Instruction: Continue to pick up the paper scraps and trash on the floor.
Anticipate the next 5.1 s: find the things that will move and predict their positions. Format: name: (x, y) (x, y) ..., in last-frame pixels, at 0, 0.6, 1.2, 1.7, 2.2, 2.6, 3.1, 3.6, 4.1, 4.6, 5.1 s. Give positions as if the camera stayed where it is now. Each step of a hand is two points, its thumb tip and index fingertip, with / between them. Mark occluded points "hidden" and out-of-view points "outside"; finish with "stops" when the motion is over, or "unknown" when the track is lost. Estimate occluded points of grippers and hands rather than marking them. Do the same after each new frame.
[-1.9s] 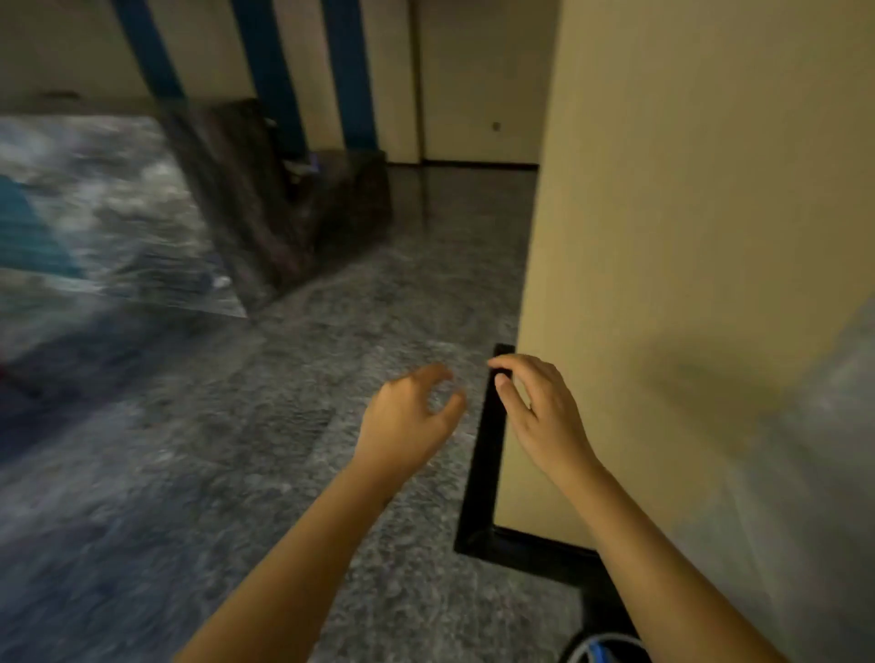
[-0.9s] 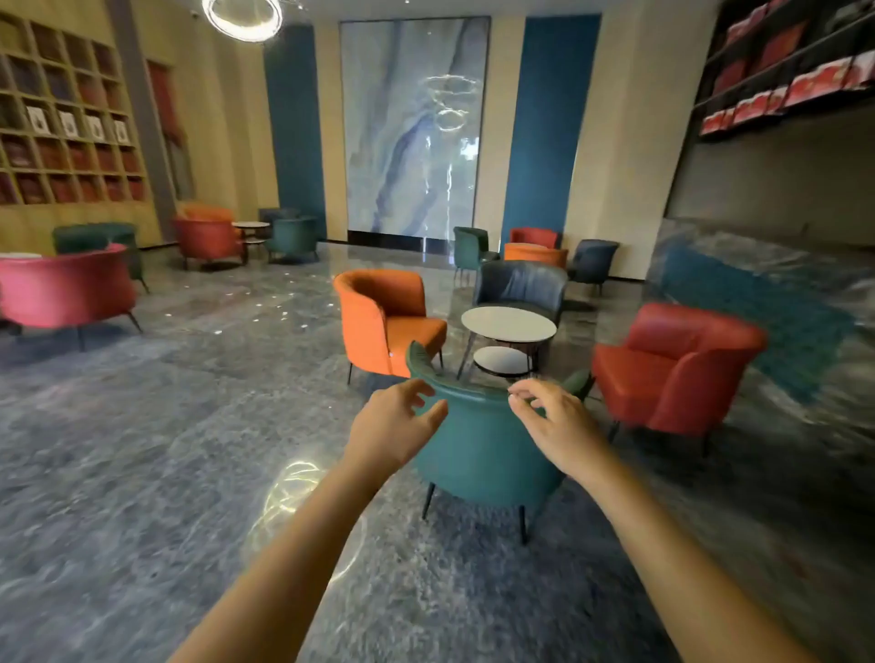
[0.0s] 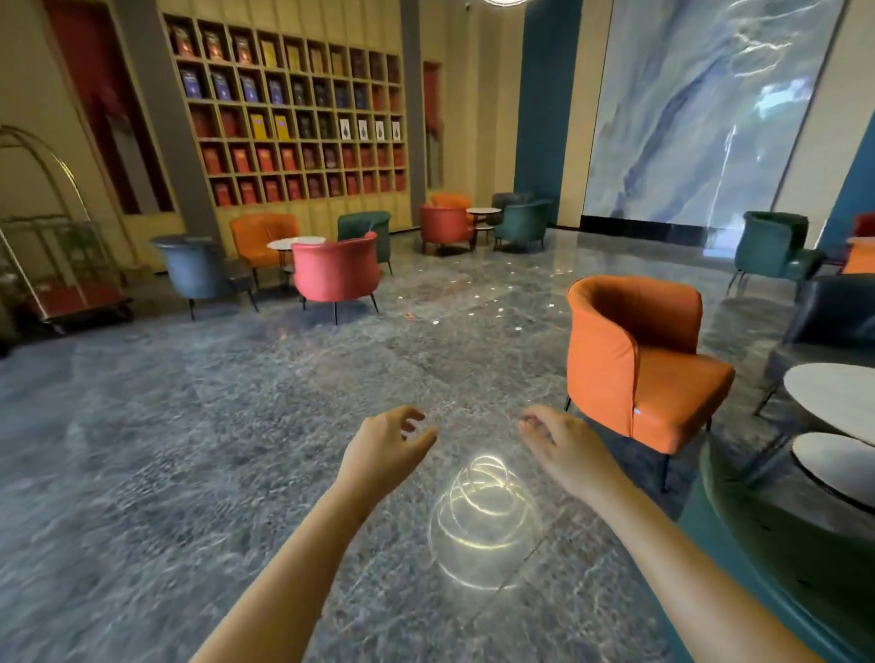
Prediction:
left hand: (435, 425)/(425, 416) (444, 304)/(440, 298) (456, 254)/(455, 251) (499, 241)/(500, 239) (555, 233)/(556, 231) (595, 230)/(597, 229) (634, 264)/(638, 262) (643, 325)/(647, 324) (652, 351)/(653, 350) (651, 357)/(652, 356) (649, 356)/(648, 358)
right hand: (520, 420)/(517, 415) (489, 297)/(492, 290) (514, 256)/(515, 256) (539, 245)/(540, 245) (584, 240)/(586, 241) (616, 242)/(617, 237) (638, 280)/(644, 280) (633, 339)/(640, 338) (620, 359)/(629, 359) (622, 361)/(627, 361) (628, 363)/(630, 361)

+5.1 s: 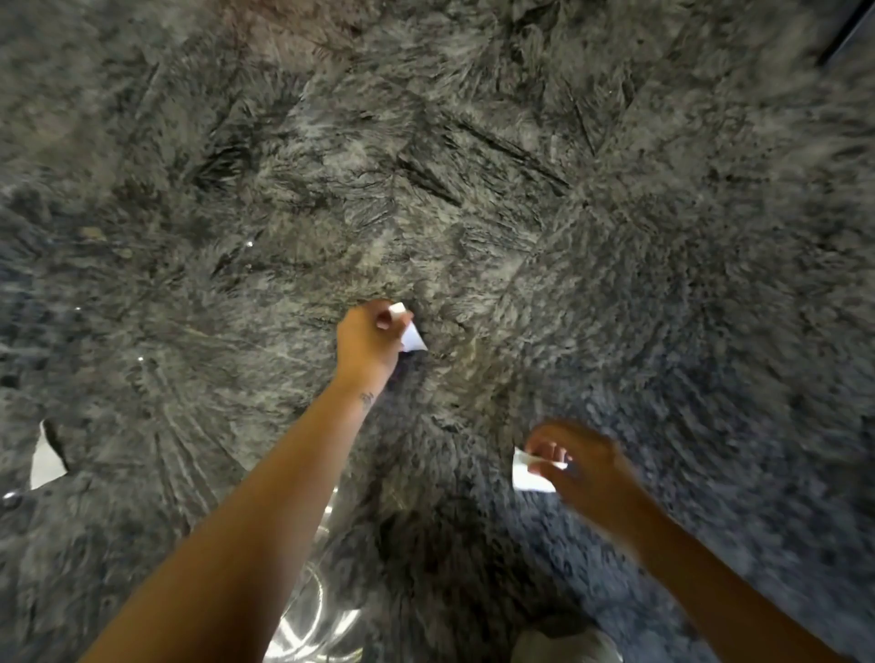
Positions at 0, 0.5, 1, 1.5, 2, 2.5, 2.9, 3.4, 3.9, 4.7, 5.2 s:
bunch of white paper scraps: (409, 332) (414, 351) (78, 431) outside outside outside outside outside hidden hidden hidden
square white paper scrap: (535, 472) (432, 376) (63, 436) hidden hidden hidden hidden hidden hidden hidden hidden
triangular white paper scrap: (45, 461) (45, 461) (45, 461) (45, 461) (45, 459) outside hidden hidden hidden hidden hidden
left hand: (402, 313)/(402, 320) (400, 338)/(427, 359) (70, 438)/(20, 448) outside outside outside outside unknown
right hand: (530, 465)/(528, 456) (435, 359)/(450, 353) (87, 428)/(87, 384) outside (51, 450)/(73, 440) outside outside unknown

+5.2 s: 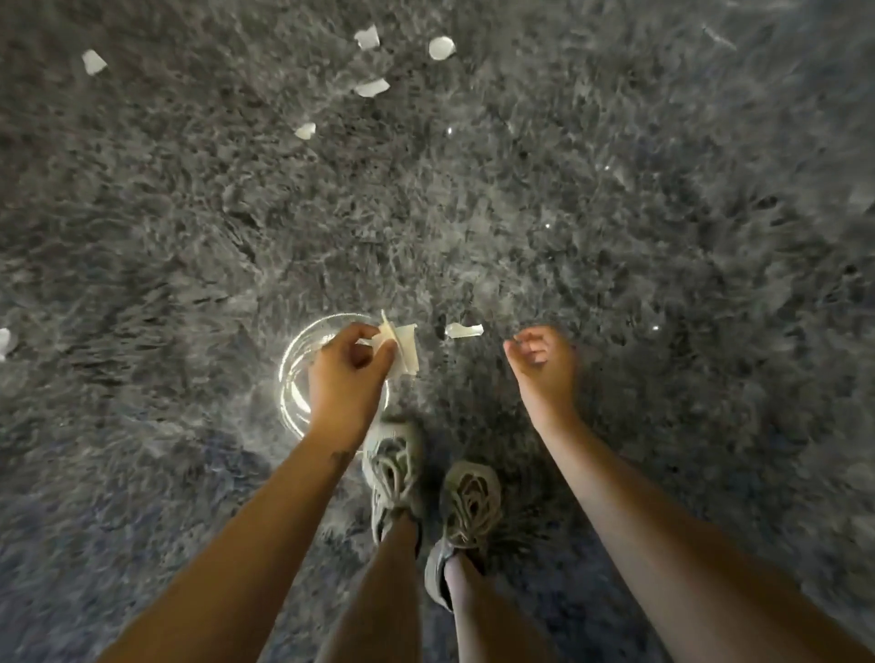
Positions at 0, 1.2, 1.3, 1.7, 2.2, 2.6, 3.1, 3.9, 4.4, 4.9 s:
bunch of white paper scraps: (399, 346) (411, 111) (406, 31) outside outside (358, 58) (347, 46) (325, 67) (331, 76) (349, 70)
curled white paper scrap: (463, 329) (433, 115) (427, 40) hidden hidden hidden hidden hidden hidden hidden
round paper cup bottom: (442, 48) (442, 48) (442, 48) (442, 48) (442, 48) (443, 55) (380, 16) (331, 66) (336, 75) (354, 69)
left hand: (392, 341)/(388, 346) (404, 123)/(401, 106) (398, 45)/(396, 23) outside outside (348, 52)/(352, 52) (336, 35)/(341, 50) (314, 62)/(316, 57) (319, 71)/(322, 66) (339, 61)/(341, 61)
right hand: (505, 342)/(514, 339) (435, 106)/(442, 101) (431, 30)/(438, 17) outside outside (446, 69)/(429, 51) (370, 22)/(369, 7) (364, 50)/(350, 40) (375, 55)/(361, 56) (357, 51)/(341, 33)

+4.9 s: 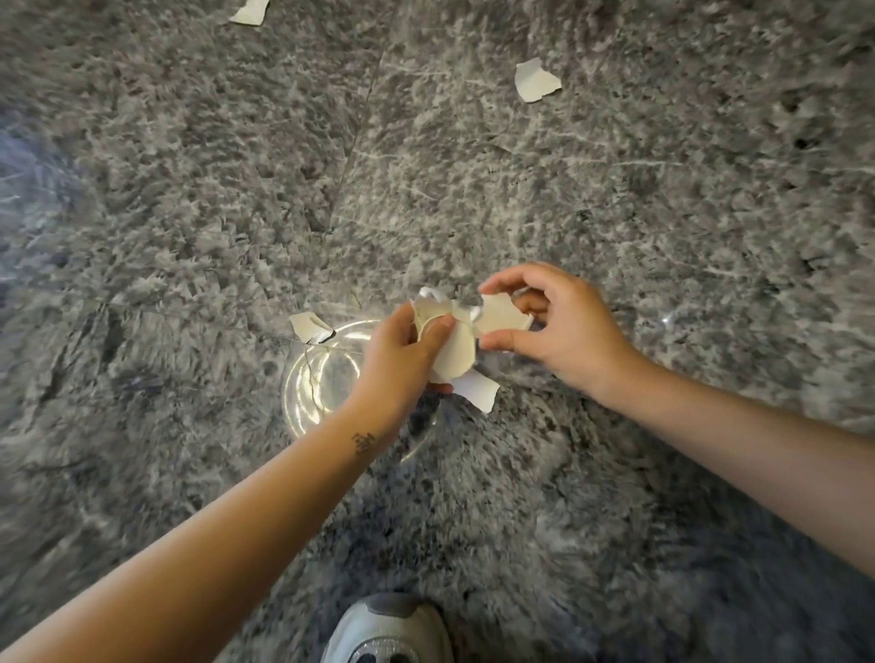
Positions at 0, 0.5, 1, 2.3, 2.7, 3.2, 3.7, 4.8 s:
bunch of white paper scraps: (446, 338) (456, 360) (383, 361) (236, 385) (290, 337) (362, 247) outside (494, 20)
jagged white paper scrap: (502, 316) (472, 350) hidden hidden hidden hidden hidden hidden
long white paper scrap: (477, 390) (477, 390) (463, 380) (209, 364) (276, 308) hidden hidden hidden
torn white paper scrap: (536, 81) (536, 81) (536, 81) (536, 81) (536, 81) (536, 81) (536, 81) outside
left hand: (444, 313)/(451, 314) (466, 332)/(466, 333) (383, 335)/(384, 335) (226, 363)/(238, 364) (296, 320)/(306, 321) (365, 220)/(382, 238) outside outside
right hand: (473, 342)/(480, 292) (444, 358)/(444, 316) (461, 395)/(456, 361) (306, 320)/(310, 315) (284, 321)/(291, 308) (363, 242)/(371, 239) (565, 17)/outside outside

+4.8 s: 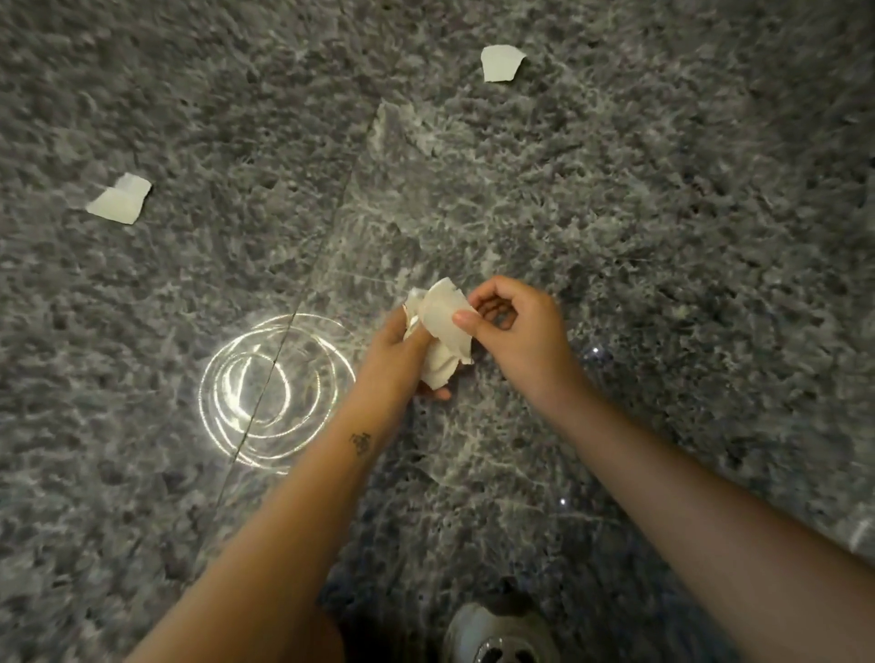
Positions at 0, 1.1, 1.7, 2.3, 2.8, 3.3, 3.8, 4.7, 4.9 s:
bunch of white paper scraps: (436, 342) (430, 179) hidden outside outside hidden hidden outside outside
squarish torn paper scrap: (502, 63) (502, 63) (502, 63) (502, 63) (488, 42) outside hidden hidden hidden
angular white paper scrap: (120, 200) (120, 200) (120, 200) (120, 200) (120, 200) (120, 200) (120, 200) (138, 220) (135, 205)
left hand: (440, 309)/(452, 309) (446, 61)/(408, 81) unknown

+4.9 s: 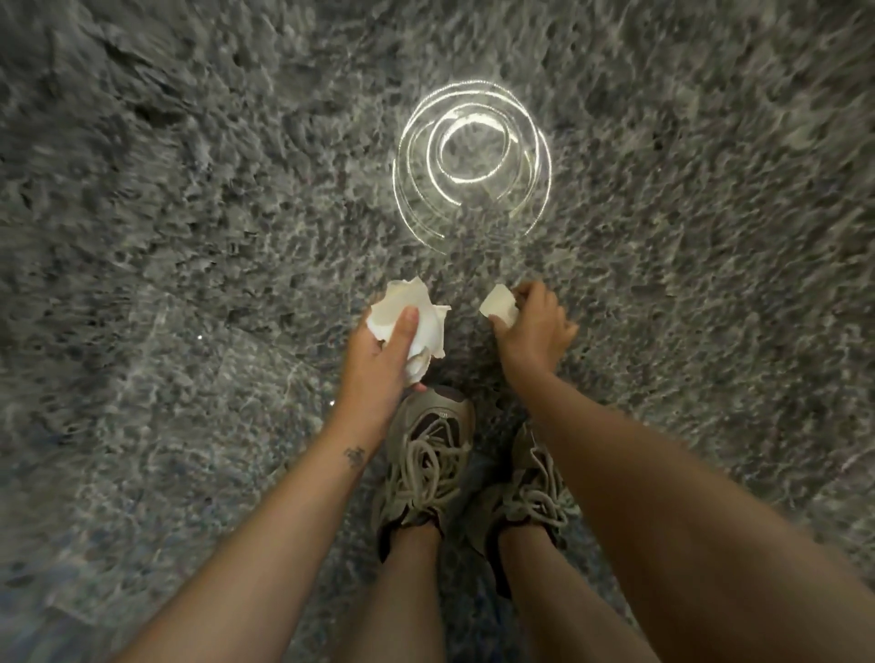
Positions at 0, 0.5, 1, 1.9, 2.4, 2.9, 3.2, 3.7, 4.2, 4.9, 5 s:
bunch of white paper scraps: (409, 323) (415, 306) hidden hidden hidden hidden hidden hidden outside outside outside
left hand: (407, 306)/(419, 306) (417, 290)/(425, 287) unknown
right hand: (497, 313)/(522, 291) (506, 284)/(516, 280) unknown

